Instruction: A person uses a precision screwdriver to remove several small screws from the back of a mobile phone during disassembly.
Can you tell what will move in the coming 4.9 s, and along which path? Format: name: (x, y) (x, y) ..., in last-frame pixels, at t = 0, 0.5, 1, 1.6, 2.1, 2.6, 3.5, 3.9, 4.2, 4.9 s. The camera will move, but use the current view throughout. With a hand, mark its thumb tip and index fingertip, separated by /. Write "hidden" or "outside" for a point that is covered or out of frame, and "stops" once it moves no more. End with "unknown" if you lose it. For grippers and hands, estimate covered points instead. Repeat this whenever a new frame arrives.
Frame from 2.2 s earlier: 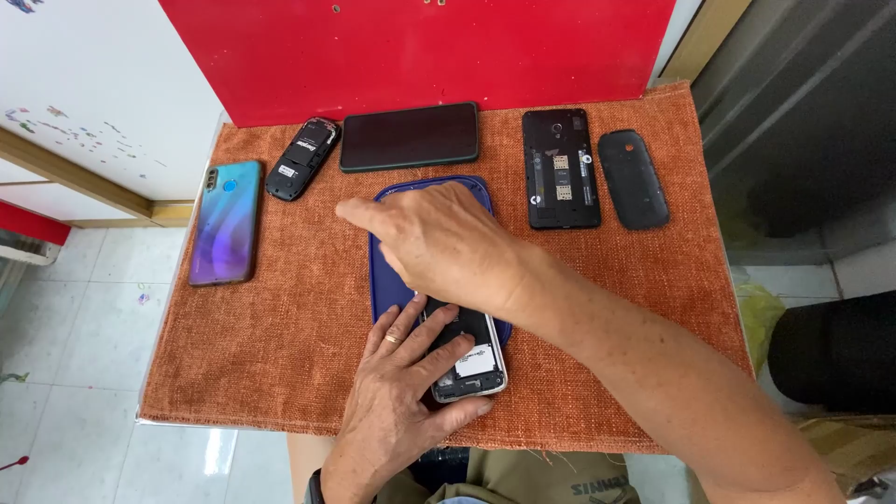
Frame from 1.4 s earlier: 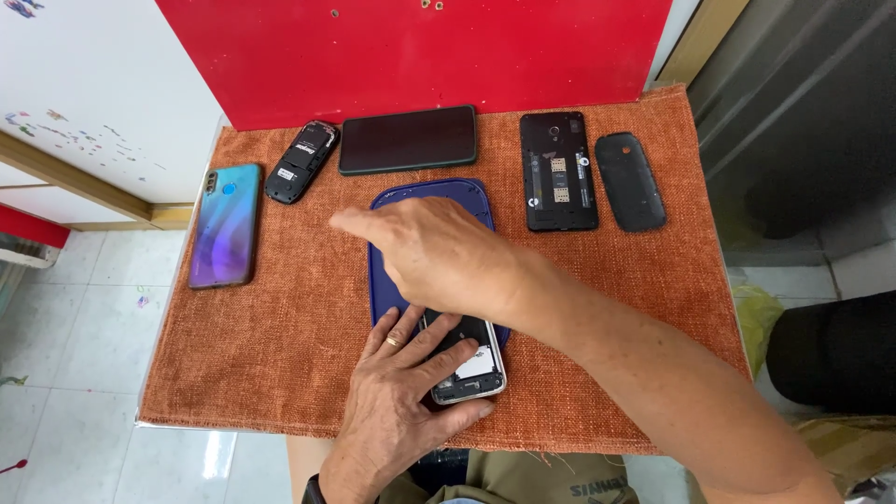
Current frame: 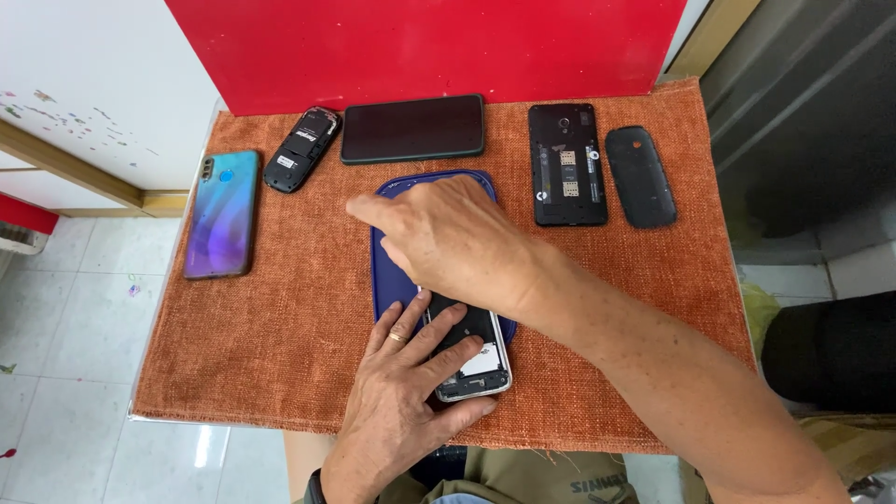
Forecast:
gold precision screwdriver: hidden hidden (442, 218) (446, 215) (445, 220) (444, 221) (443, 225) (430, 217) (421, 211) (400, 198)
right hand: (401, 229)/(364, 214) (401, 234)/(352, 204) (435, 221)/(390, 195) (437, 219)/(393, 194) (435, 220)/(389, 200) (435, 223)/(380, 196) (433, 222)/(380, 205) (434, 223)/(382, 197) (431, 229)/(381, 196) (383, 199)/(368, 162)

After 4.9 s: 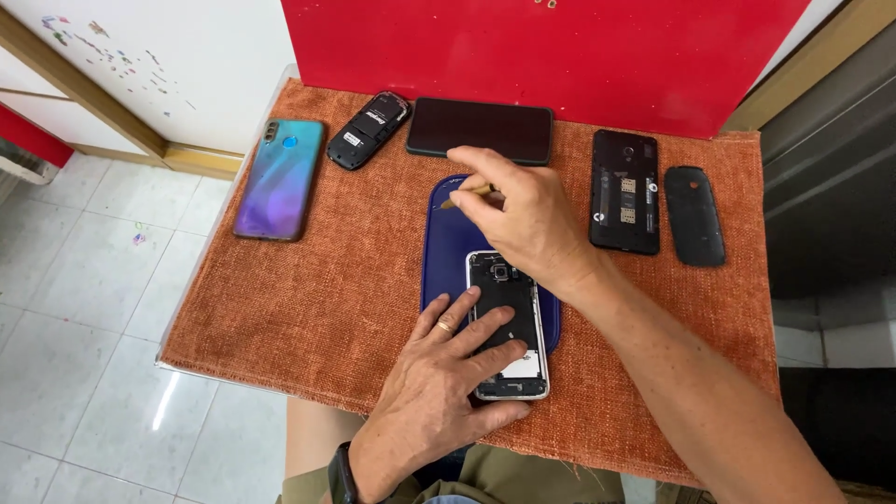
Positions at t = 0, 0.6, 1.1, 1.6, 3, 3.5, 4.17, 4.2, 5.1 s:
gold precision screwdriver: (473, 193) (478, 190) (595, 265) (595, 253) (597, 253) (596, 251) (563, 221) stops
left hand: (527, 409)/(522, 347) (526, 408)/(522, 347) (526, 406)/(522, 350) (527, 409)/(520, 353) (531, 406)/(527, 350) (531, 405)/(525, 352) (486, 255)/(491, 214) (490, 255)/(494, 215) (484, 233)/(493, 223)
right hand: (457, 191)/(450, 153) (461, 187)/(461, 153) (592, 255)/(598, 221) (593, 242)/(601, 213) (591, 245)/(601, 210) (593, 240)/(601, 208) (564, 208)/(575, 174) stops

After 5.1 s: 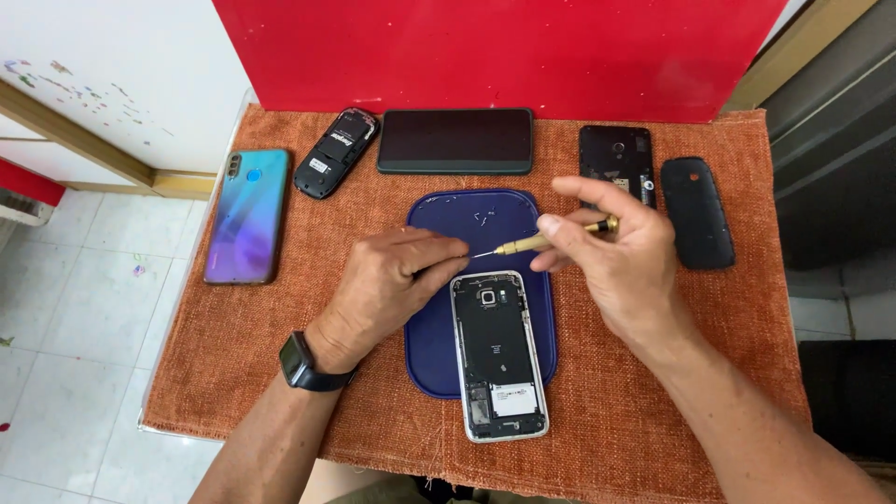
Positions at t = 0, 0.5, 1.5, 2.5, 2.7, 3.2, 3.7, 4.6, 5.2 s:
gold precision screwdriver: (543, 239) (538, 245) (532, 254) (558, 256) (553, 256) (543, 257) hidden hidden hidden
left hand: (465, 257)/(473, 246) (462, 259)/(471, 250) (459, 257)/(467, 249) (467, 301)/(465, 274) (466, 301)/(466, 273) (467, 304)/(465, 270) (467, 305)/(465, 271) (455, 276)/(458, 257) (485, 324)/(471, 272)
right hand: (546, 228)/(551, 183) (534, 233)/(543, 188) (523, 253)/(530, 200) (546, 263)/(510, 197) (541, 265)/(501, 199) (536, 258)/(495, 202) (526, 268)/(486, 212) (506, 245)/(493, 203) (508, 241)/(487, 193)

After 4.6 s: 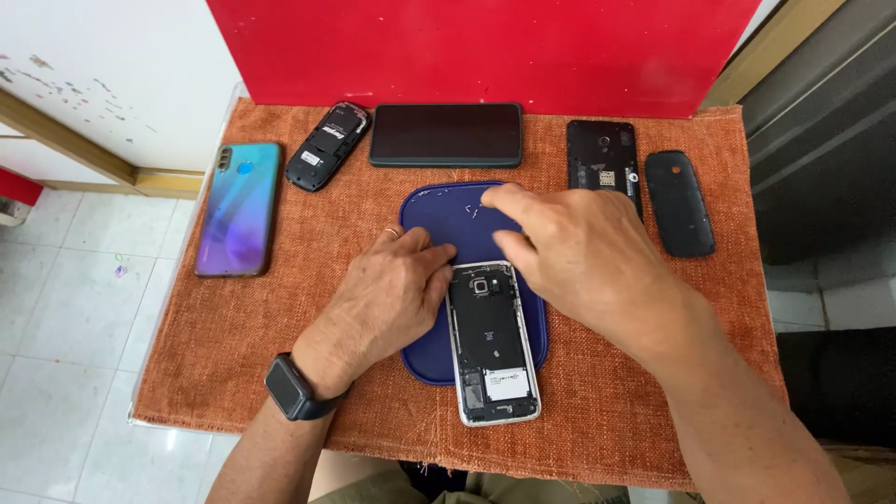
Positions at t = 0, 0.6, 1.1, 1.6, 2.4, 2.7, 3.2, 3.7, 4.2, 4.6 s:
left hand: (450, 267)/(453, 248) (481, 312)/(467, 263) (479, 318)/(463, 265) (482, 319)/(462, 268) stops
right hand: (501, 234)/(488, 193) (503, 230)/(483, 183) (511, 252)/(450, 201) (515, 239)/(462, 206) (514, 236)/(495, 199) (514, 243)/(511, 229) (518, 251)/(467, 206) (510, 228)/(484, 206) (507, 239)/(468, 202) (513, 234)/(484, 207)

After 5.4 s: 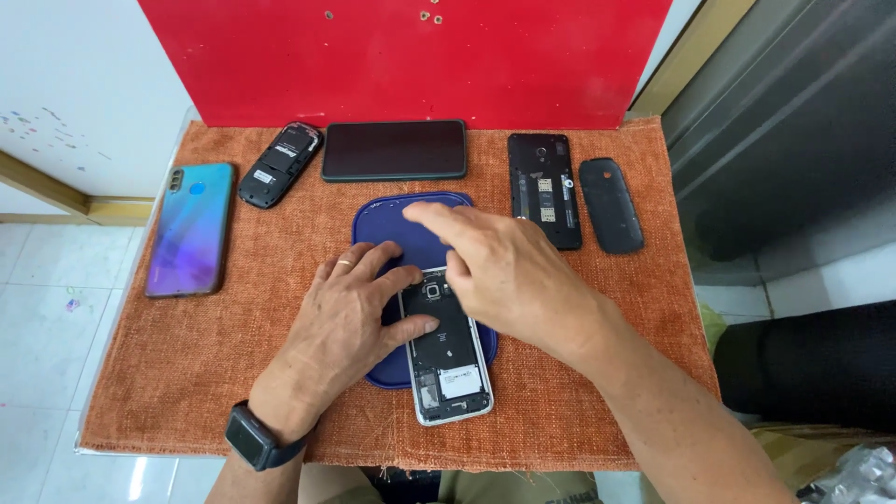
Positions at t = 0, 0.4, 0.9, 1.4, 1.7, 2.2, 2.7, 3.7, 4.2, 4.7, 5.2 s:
right hand: (457, 253)/(407, 207) (452, 246)/(414, 213) (455, 241)/(416, 202) (455, 235)/(429, 209) (439, 248)/(413, 208) (455, 252)/(411, 210) (460, 231)/(431, 201) (458, 257)/(402, 218) (452, 242)/(423, 206) (450, 246)/(421, 213) (451, 244)/(412, 206)

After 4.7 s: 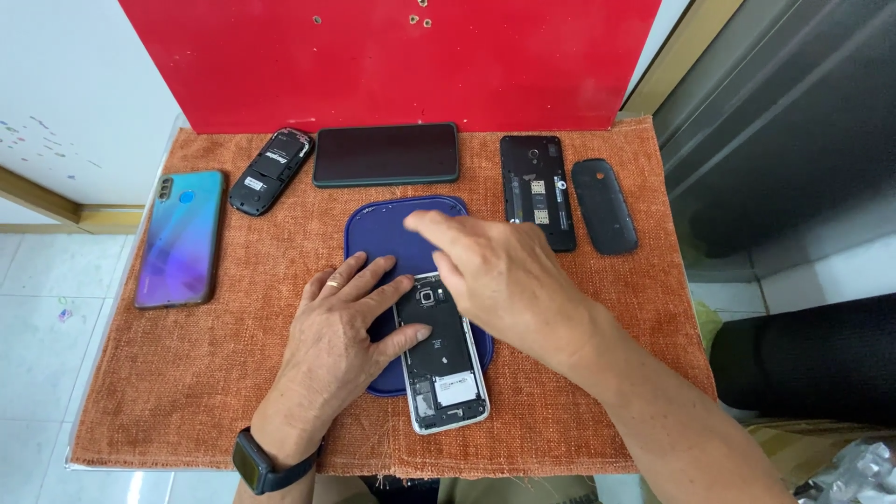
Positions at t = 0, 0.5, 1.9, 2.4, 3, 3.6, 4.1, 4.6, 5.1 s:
right hand: (441, 252)/(411, 219) (442, 249)/(402, 211) (436, 253)/(406, 215) (450, 245)/(404, 203) (440, 244)/(407, 208) (437, 243)/(411, 209) (451, 262)/(388, 214) (444, 239)/(416, 210) (449, 253)/(407, 208)

